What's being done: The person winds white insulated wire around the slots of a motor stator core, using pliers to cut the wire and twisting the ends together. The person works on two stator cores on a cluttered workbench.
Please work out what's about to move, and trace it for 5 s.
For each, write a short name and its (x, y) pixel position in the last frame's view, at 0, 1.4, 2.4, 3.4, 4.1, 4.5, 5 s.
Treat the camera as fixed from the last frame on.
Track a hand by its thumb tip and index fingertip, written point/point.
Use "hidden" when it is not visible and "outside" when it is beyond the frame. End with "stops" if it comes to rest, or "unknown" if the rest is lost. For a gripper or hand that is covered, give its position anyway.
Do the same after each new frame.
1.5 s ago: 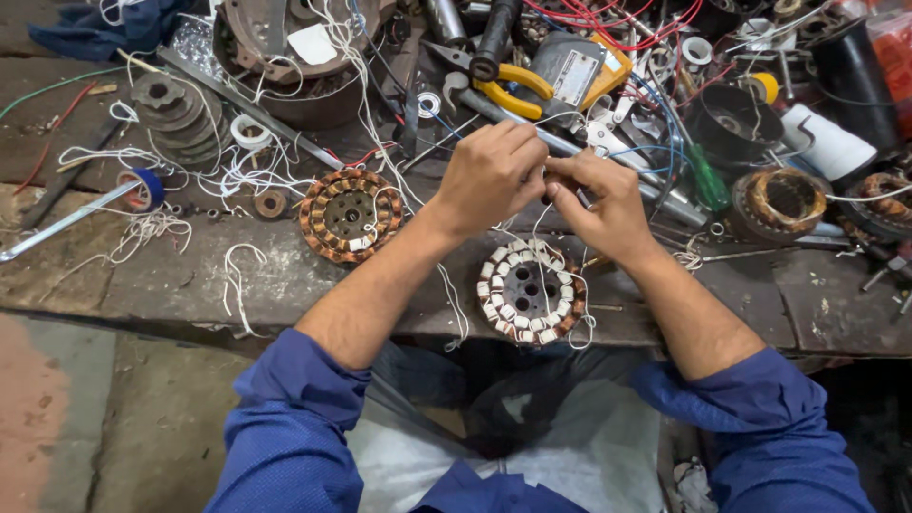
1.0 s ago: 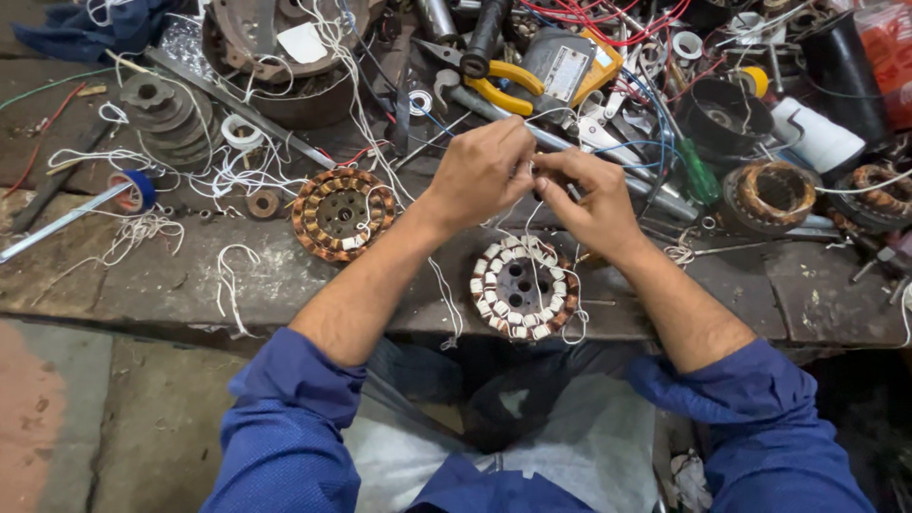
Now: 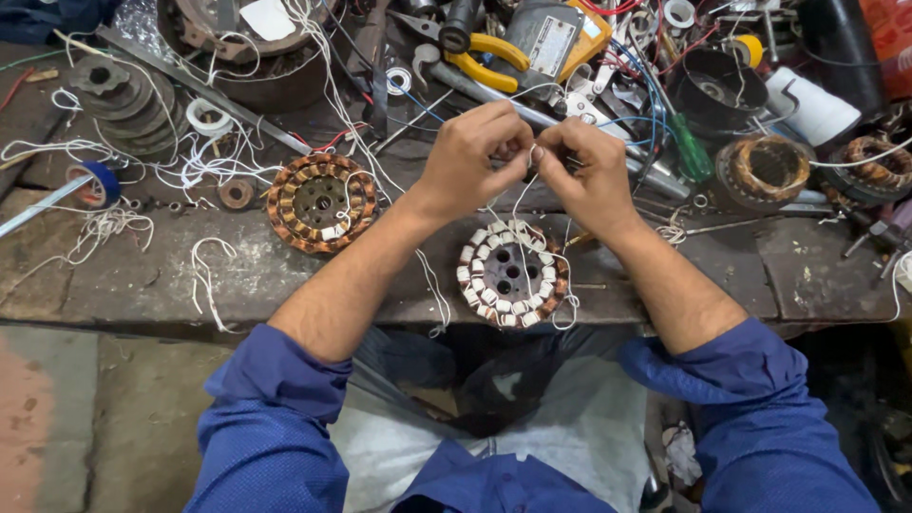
right hand: (540, 152)/(545, 147) (540, 143)/(547, 122) (547, 149)/(553, 145) (541, 155)/(543, 146) stops

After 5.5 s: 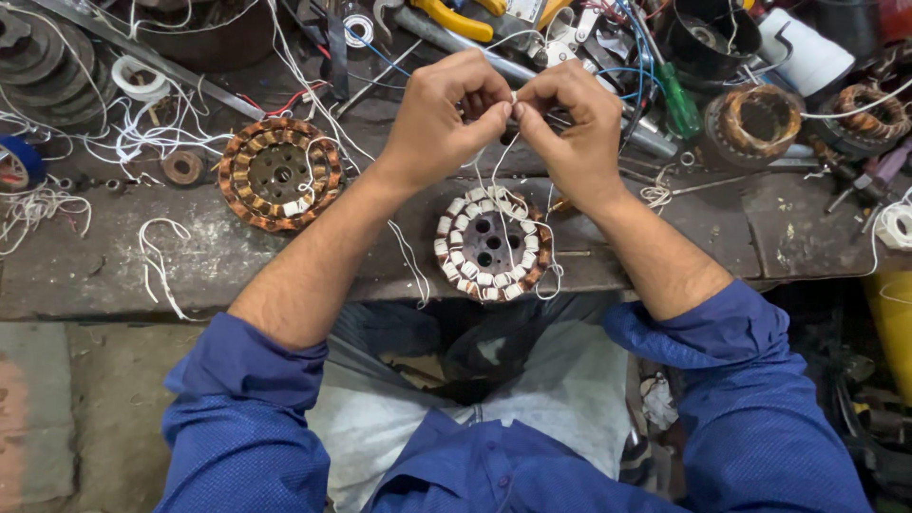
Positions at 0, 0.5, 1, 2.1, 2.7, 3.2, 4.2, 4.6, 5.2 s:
white insulated wire: (512, 140) (510, 140) (492, 137) (484, 123) (498, 137) (499, 134) (497, 140) (463, 120) (465, 107)
left hand: (507, 105)/(501, 102) (507, 103)/(496, 103) (504, 94)/(502, 101) (480, 75)/(483, 65) (500, 105)/(500, 72) (493, 90)/(493, 62) (493, 112)/(489, 107) (452, 53)/(454, 72) (432, 41)/(441, 56)
right hand: (523, 107)/(528, 101) (521, 108)/(526, 87) (510, 109)/(520, 100) outside (512, 107)/(512, 88) (506, 102)/(514, 92) (520, 109)/(516, 97) (569, 81)/(533, 51) (539, 113)/(496, 86)

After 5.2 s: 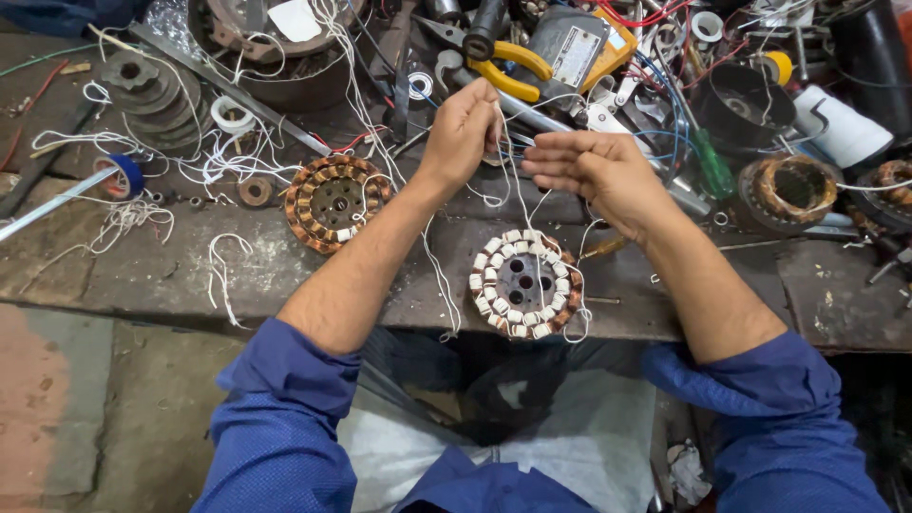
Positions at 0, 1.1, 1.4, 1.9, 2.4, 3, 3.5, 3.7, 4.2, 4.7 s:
white insulated wire: (510, 160) (514, 164) (519, 166) (531, 196) (528, 173) (523, 182) (518, 178) (516, 168) (459, 137) (536, 211)
left hand: (487, 105)/(493, 118) (497, 109)/(498, 124) (504, 107)/(501, 121) (531, 144)/(528, 147) (524, 148)/(519, 149) (520, 139)/(515, 141) (507, 130)/(503, 132) (486, 105)/(488, 110) (361, 33)/(375, 29) (543, 173)/(525, 164)
right hand: (576, 167)/(539, 143) (570, 174)/(532, 152) (575, 165)/(584, 93) (542, 175)/(546, 159) (621, 131)/(595, 115) (687, 122)/(676, 70) (735, 93)/(665, 54) (790, 81)/(727, 55) outside/(843, 69) (542, 172)/(539, 164)

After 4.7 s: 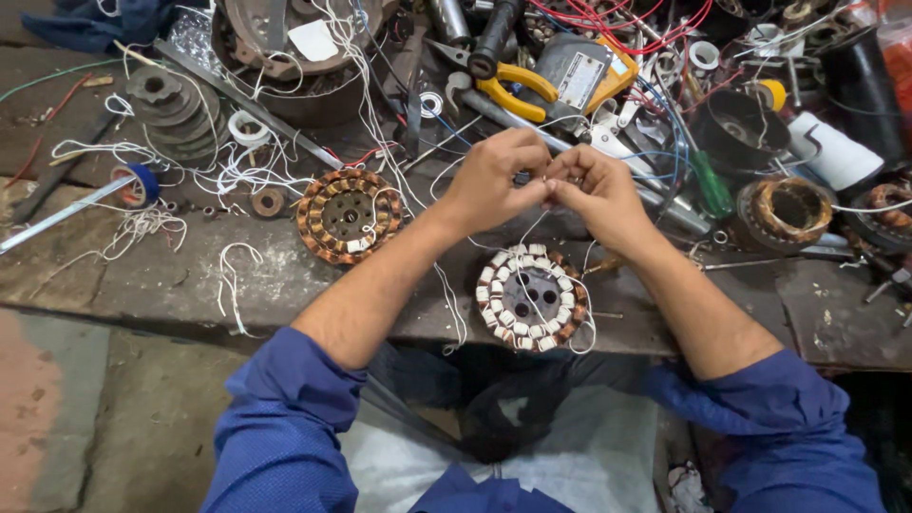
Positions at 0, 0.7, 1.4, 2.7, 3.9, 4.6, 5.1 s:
white insulated wire: (539, 217) (541, 217) (553, 199) (448, 261) stops
left hand: (550, 181)/(532, 171) (550, 183)/(540, 175) (557, 173)/(549, 170) (437, 480)/(431, 449) outside (360, 483)/(346, 484) (344, 451)/(302, 449)
right hand: (547, 179)/(544, 171) (560, 192)/(565, 184) (573, 171)/(583, 173) outside/(573, 511) outside outside/(670, 508) (649, 475)/(700, 480)

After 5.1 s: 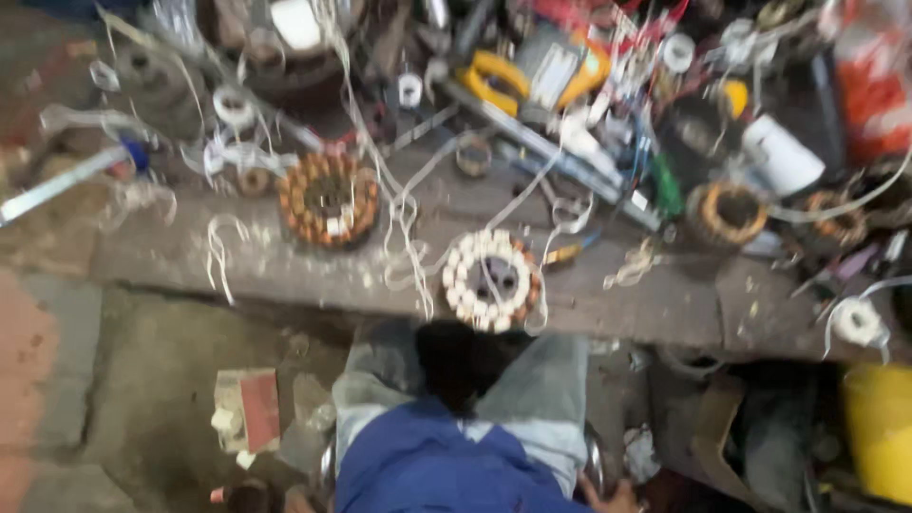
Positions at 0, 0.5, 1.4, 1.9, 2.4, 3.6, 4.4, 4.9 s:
white insulated wire: (408, 259) (408, 259) (408, 259) (408, 259) (408, 259) (553, 366) (551, 377) (606, 346)
left hand: (334, 450)/(300, 450) (364, 443)/(336, 432) (254, 412)/(237, 398) (251, 382)/(235, 368) (340, 354)/(327, 336) (487, 433)/(475, 422) (452, 459)/(466, 438) (451, 508)/(460, 491)
right hand: (577, 457)/(618, 458) (564, 429)/(579, 441) (620, 446)/(645, 435) (614, 411)/(632, 399) (561, 376)/(575, 364) (571, 402)/(572, 400) (575, 369)/(578, 374) (645, 307)/(644, 314)

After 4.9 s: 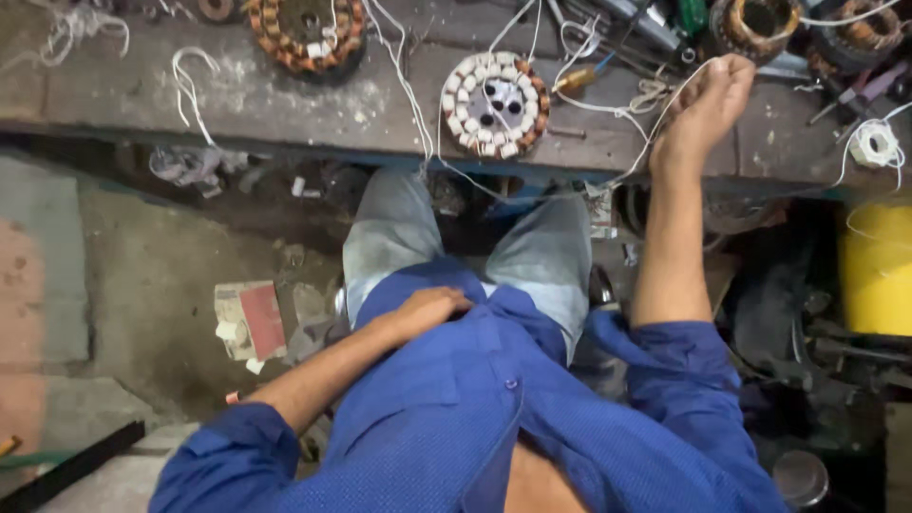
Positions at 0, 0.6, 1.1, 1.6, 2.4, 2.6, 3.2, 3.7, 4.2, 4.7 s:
left hand: (460, 329)/(469, 314) (477, 320)/(479, 322) (465, 325)/(471, 316) (472, 336)/(475, 331) (493, 331)/(491, 323) (485, 329)/(484, 319) (492, 333)/(494, 322) (470, 321)/(479, 308) (433, 341)/(448, 325) (432, 337)/(456, 315)

